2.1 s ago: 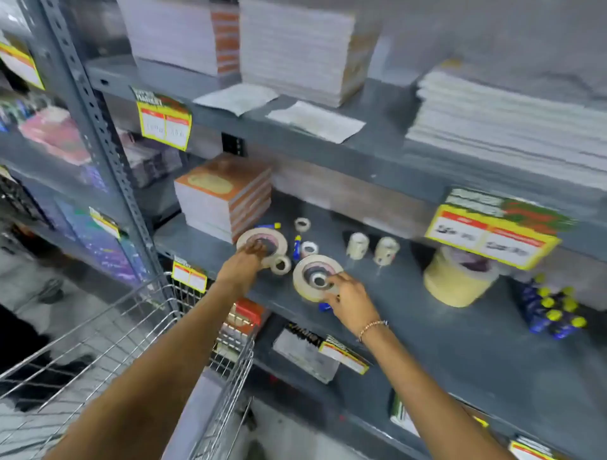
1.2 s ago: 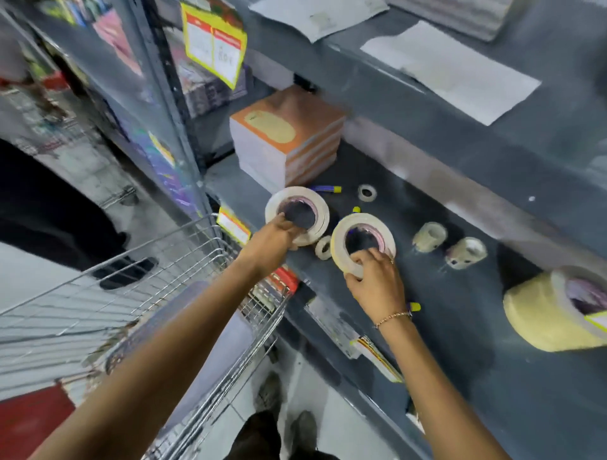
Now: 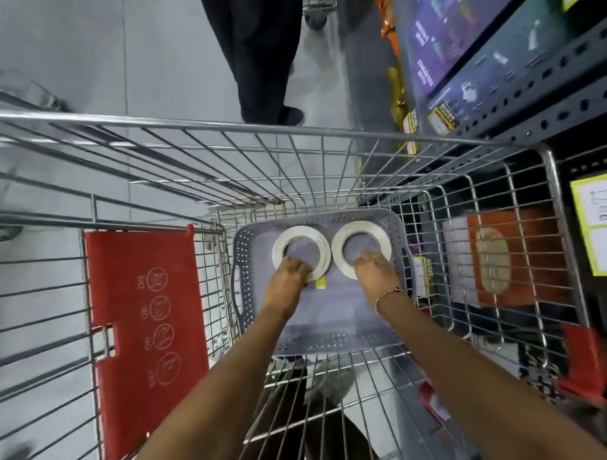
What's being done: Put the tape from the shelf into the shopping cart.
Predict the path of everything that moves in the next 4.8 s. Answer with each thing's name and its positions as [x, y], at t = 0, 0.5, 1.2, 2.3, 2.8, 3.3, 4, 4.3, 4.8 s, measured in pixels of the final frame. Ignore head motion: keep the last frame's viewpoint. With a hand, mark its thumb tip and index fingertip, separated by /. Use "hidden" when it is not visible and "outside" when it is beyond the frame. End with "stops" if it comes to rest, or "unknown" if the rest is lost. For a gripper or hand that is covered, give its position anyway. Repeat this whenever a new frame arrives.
small tape roll: outside outside outside [345, 317] hidden hidden [346, 325] stops
small tape roll: outside outside outside [373, 317] hidden hidden [376, 319] stops
small tape roll: outside outside outside outside outside outside outside [495, 315] [345, 317]
small tape roll: outside outside outside outside outside outside outside [407, 303] [371, 313]
left hand: [300, 282]/[307, 265] outside outside [348, 322]/[332, 295] outside outside outside [365, 318]/[343, 278] [348, 327]/[337, 304]
right hand: [372, 270]/[361, 259] outside outside [387, 305]/[385, 291] outside outside outside [404, 309]/[408, 279] [367, 301]/[377, 289]

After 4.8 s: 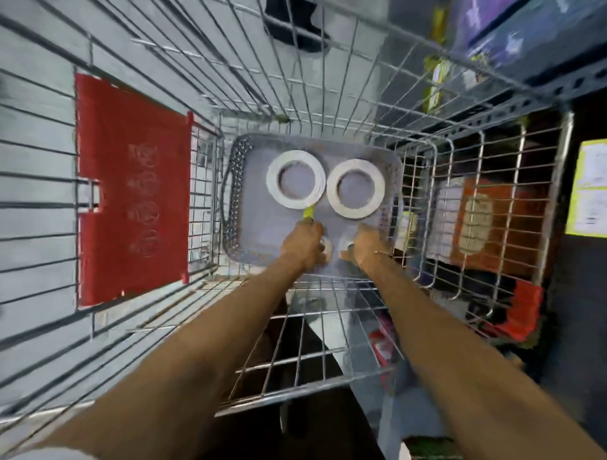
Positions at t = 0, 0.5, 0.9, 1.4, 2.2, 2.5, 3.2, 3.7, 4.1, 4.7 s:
blue glue stick with yellow cap: outside outside outside outside outside [490, 281] [255, 230] hidden hidden hidden
blue glue stick with yellow cap: outside outside outside outside outside [587, 385] [268, 240] stops
left hand: [325, 255]/[319, 234] [322, 248]/[330, 239] [328, 243]/[326, 233] outside outside [458, 273]/[484, 277] [252, 236]/[242, 226] [299, 199]/[294, 205] outside outside
right hand: [348, 237]/[360, 230] [357, 237]/[351, 229] [365, 238]/[366, 225] outside outside outside [274, 223]/[279, 229] [357, 231]/[350, 233] outside outside

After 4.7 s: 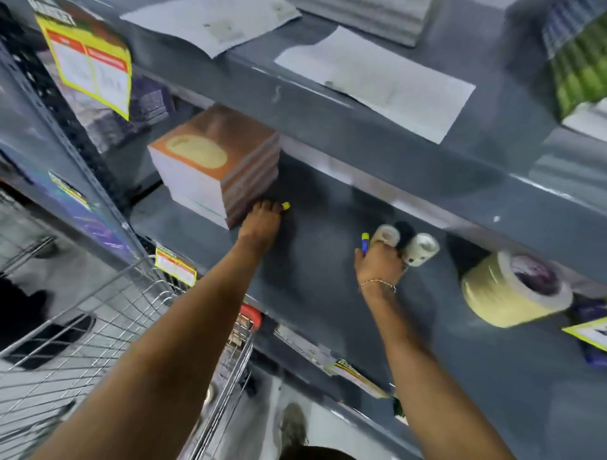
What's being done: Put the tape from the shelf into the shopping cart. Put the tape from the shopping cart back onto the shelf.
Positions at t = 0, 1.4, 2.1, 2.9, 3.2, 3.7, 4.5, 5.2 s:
large masking tape roll: [118, 420] [118, 420] [108, 416] [372, 311] [457, 341] [448, 350] stops
large masking tape roll: [158, 369] [158, 369] [151, 365] [480, 372] [567, 417] [547, 385] [465, 348] [467, 352]
blue glue stick with yellow cap: [280, 207] outside hidden hidden hidden hidden hidden hidden
left hand: [272, 214]/[274, 204] outside [129, 427]/[125, 415] [386, 360]/[393, 334] [476, 388]/[478, 366] [398, 307]/[379, 272] stops
right hand: [358, 249]/[372, 255] [151, 436]/[155, 426] [157, 389]/[149, 378] [442, 409]/[450, 376] [525, 443]/[532, 413] [507, 412]/[514, 378] [434, 376]/[448, 358] [447, 385]/[455, 362]

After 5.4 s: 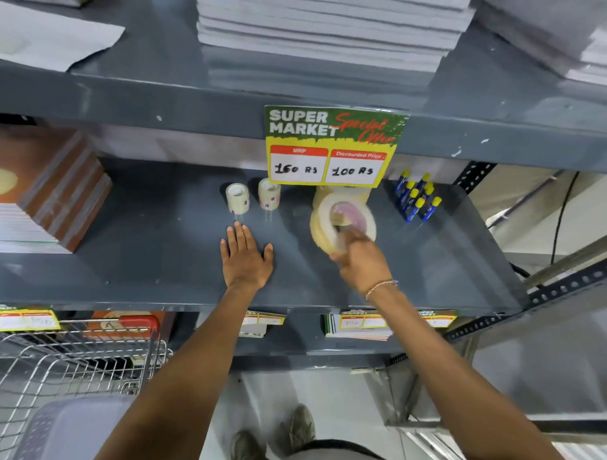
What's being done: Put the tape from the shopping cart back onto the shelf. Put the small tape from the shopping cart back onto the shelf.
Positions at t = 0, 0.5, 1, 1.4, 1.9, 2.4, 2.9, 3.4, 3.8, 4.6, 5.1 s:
large masking tape roll: [338, 229] hidden hidden hidden hidden hidden hidden hidden hidden hidden [340, 170]
large masking tape roll: [345, 220] hidden hidden hidden hidden hidden hidden hidden hidden hidden [344, 162]
small tape roll: outside outside outside outside outside hidden hidden hidden [72, 340] [233, 269] [230, 269]
small tape roll: [138, 432] [138, 432] [138, 432] [138, 432] [138, 432] hidden hidden hidden [109, 292] [262, 267] [259, 257]
small tape roll: outside outside outside outside outside hidden hidden hidden [65, 336] [232, 262] [227, 265]
small tape roll: [138, 428] [138, 428] [138, 428] [138, 428] [138, 428] hidden hidden hidden [120, 284] [263, 261] [259, 251]
left hand: [269, 244]/[242, 226] [273, 243]/[241, 226] [273, 242]/[241, 226] [271, 243]/[239, 227] [30, 430]/[1, 425] [138, 456]/[120, 459] outside outside [81, 347]/[49, 334] [237, 261]/[225, 242] [196, 236]/[176, 219]
right hand: [341, 257]/[341, 240] [338, 186]/[343, 171] [340, 189]/[336, 171] [335, 191]/[333, 166] [93, 352]/[92, 354] [123, 437]/[124, 424] [122, 427]/[117, 429] [83, 428]/[75, 423] [116, 301]/[107, 282] [263, 271]/[256, 249] [260, 257]/[255, 245]

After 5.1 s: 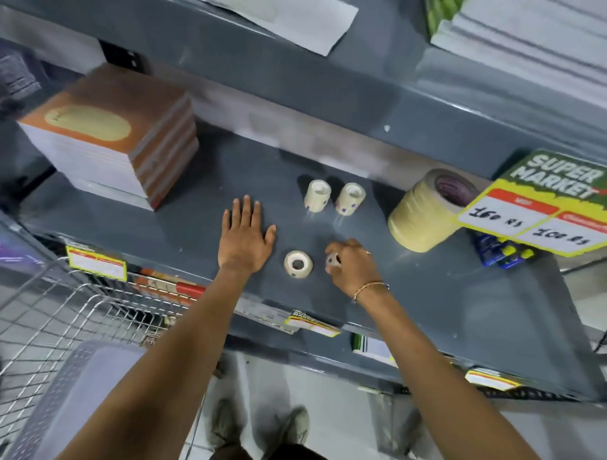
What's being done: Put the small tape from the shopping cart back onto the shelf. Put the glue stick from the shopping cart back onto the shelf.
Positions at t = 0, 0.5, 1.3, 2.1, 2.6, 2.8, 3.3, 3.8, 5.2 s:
small tape roll: [298, 267] [298, 267] [298, 267] [295, 269] [317, 182] [315, 185] [314, 186] [317, 187] hidden
small tape roll: [332, 265] [339, 234] [349, 191] [359, 191] stops
small tape roll: [298, 263] [298, 263] [298, 263] [294, 264] [319, 175] [317, 179] [316, 180] [319, 181] hidden
small tape roll: [334, 259] [341, 229] [351, 185] [358, 185] stops
left hand: [272, 226]/[254, 201] [272, 225]/[254, 200] [272, 225]/[254, 201] [271, 225]/[253, 201] [270, 225]/[252, 201] [270, 225]/[253, 201] [271, 224]/[253, 201] [272, 225]/[254, 201] outside
right hand: [333, 265]/[328, 250] [353, 186]/[351, 179] [349, 195]/[344, 180] [293, 272]/[287, 255] [316, 187]/[311, 175] [316, 195]/[309, 181] [313, 194]/[307, 179] [316, 197]/[308, 175] [77, 428]/[89, 431]

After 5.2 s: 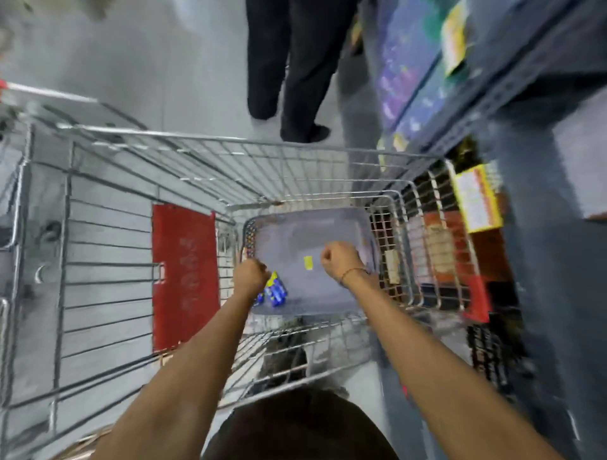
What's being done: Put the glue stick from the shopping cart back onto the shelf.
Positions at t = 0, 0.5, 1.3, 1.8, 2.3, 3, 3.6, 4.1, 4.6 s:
blue glue stick with yellow cap: [259, 298] [257, 279] [414, 244] outside outside outside hidden hidden hidden
blue glue stick with yellow cap: [279, 285] [276, 275] [430, 259] outside outside outside hidden hidden hidden
left hand: [268, 272]/[263, 279] [275, 287]/[269, 294] [402, 252]/[414, 246] outside outside outside [312, 246]/[311, 267] [264, 287]/[264, 283] [277, 270]/[273, 268]
right hand: [327, 258]/[327, 267] [281, 277]/[286, 273] [413, 273]/[418, 260] outside outside outside [342, 304]/[341, 298] [275, 283]/[278, 281] [294, 276]/[301, 276]

